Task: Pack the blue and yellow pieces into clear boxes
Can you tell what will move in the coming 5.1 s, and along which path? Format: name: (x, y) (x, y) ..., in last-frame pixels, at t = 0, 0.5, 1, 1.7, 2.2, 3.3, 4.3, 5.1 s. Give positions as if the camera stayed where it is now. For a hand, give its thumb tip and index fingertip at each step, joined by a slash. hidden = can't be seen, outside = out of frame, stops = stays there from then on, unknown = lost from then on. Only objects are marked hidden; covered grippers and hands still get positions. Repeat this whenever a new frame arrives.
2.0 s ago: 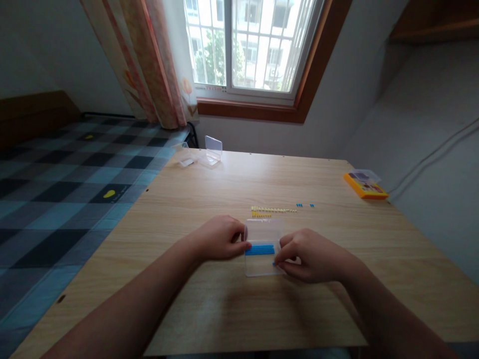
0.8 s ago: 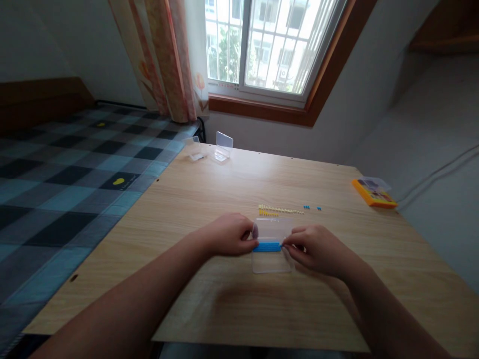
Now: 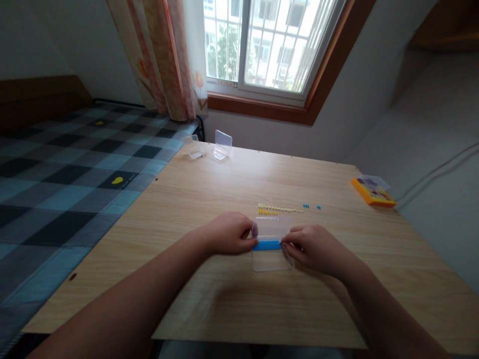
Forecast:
left hand: (255, 244)/(249, 245) (255, 244)/(249, 245) (255, 244)/(251, 245) (255, 244)/(250, 244) (253, 233)/(252, 237) (253, 215)/(254, 206) (255, 239)/(239, 240) (253, 235)/(239, 242)
right hand: (287, 246)/(288, 256) (287, 245)/(284, 254) (286, 246)/(283, 254) (287, 246)/(287, 256) (327, 196)/(320, 195) (307, 212)/(304, 211) (282, 261)/(277, 266) (282, 255)/(279, 263)

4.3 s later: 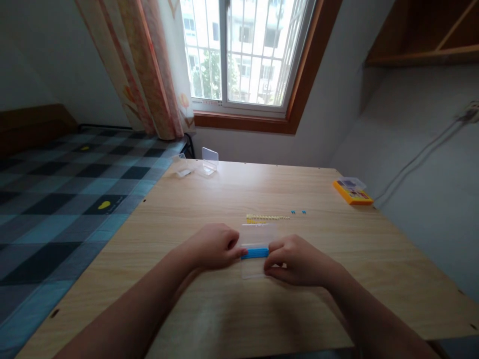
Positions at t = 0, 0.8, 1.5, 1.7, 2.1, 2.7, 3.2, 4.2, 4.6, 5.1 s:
left hand: (245, 252)/(229, 254) (243, 248)/(230, 256) (242, 254)/(231, 258) (242, 257)/(228, 261) (243, 257)/(229, 260) (244, 257)/(231, 260) (245, 258)/(231, 260) (245, 258)/(233, 260) (246, 257)/(233, 260) (255, 263)/(247, 266)
right hand: (271, 271)/(267, 277) (272, 264)/(270, 273) (278, 264)/(282, 275) (275, 254)/(282, 266) (272, 252)/(276, 263) (271, 249)/(274, 260) (272, 249)/(273, 258) (273, 249)/(275, 261) stops

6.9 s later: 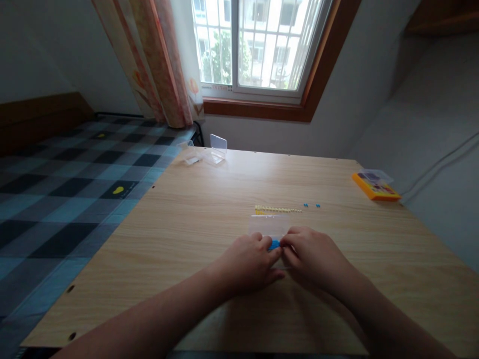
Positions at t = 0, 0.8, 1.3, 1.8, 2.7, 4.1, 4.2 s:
left hand: (282, 277)/(276, 255) (282, 277)/(276, 256) (281, 280)/(273, 262) (264, 262)/(259, 263) (274, 285)/(273, 262) (276, 277)/(275, 258) (276, 277)/(275, 258)
right hand: (289, 248)/(286, 256) (289, 247)/(282, 253) (309, 215)/(298, 212) (326, 196)/(316, 193) (288, 246)/(291, 256) stops

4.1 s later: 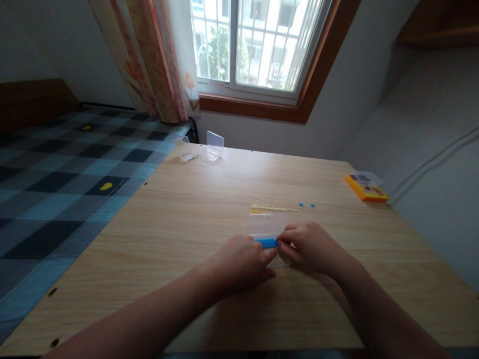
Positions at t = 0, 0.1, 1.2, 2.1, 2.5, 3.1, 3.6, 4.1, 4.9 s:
small blue piece: (301, 205) (301, 205) (301, 205) hidden hidden hidden (271, 259) stops
left hand: (272, 276)/(271, 257) (272, 276)/(270, 257) (272, 267)/(264, 255) (236, 199)/(240, 197) (246, 209)/(247, 213) (251, 232)/(248, 237) (250, 233)/(250, 237) (249, 234)/(248, 240) (250, 247)/(244, 250)
right hand: (282, 244)/(284, 252) (282, 244)/(285, 253) (316, 195)/(309, 194) (300, 203)/(298, 203) (298, 222)/(291, 222) (275, 257)/(274, 266) (281, 259)/(277, 268) (286, 258)/(290, 272) (285, 246)/(285, 256)

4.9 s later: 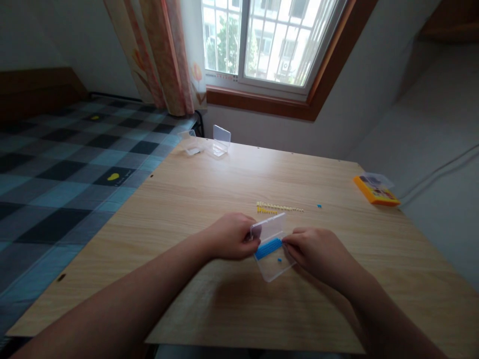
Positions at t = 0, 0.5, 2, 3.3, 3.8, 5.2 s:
left hand: (254, 244)/(247, 247) (254, 243)/(247, 247) (255, 241)/(249, 246) (261, 252)/(248, 256) (261, 252)/(249, 257) (263, 249)/(253, 255)

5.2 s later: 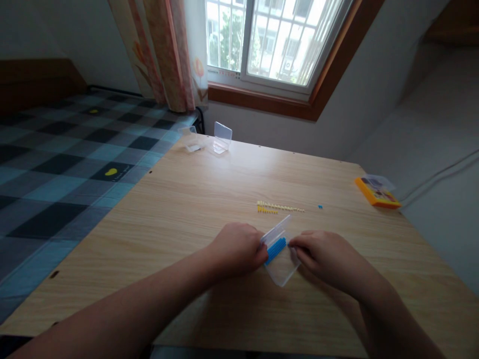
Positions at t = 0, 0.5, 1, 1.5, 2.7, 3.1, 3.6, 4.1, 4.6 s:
clear hinged plastic box: (279, 251) (279, 249) (279, 249) (279, 248) (278, 245) (278, 243) (270, 238) stops
left hand: (263, 249)/(253, 255) (265, 250)/(254, 255) (265, 249)/(255, 254) (265, 249)/(255, 254) (265, 246)/(256, 252) (261, 241)/(259, 246) (262, 224)/(258, 228) (260, 208)/(260, 210) (251, 200)/(257, 204)
right hand: (298, 250)/(294, 260) (295, 247)/(291, 256) (294, 244)/(286, 251) (291, 243)/(286, 252) (289, 238)/(283, 246) (320, 212)/(308, 210) (330, 201)/(325, 198) (318, 204)/(317, 205) (321, 201)/(318, 203)

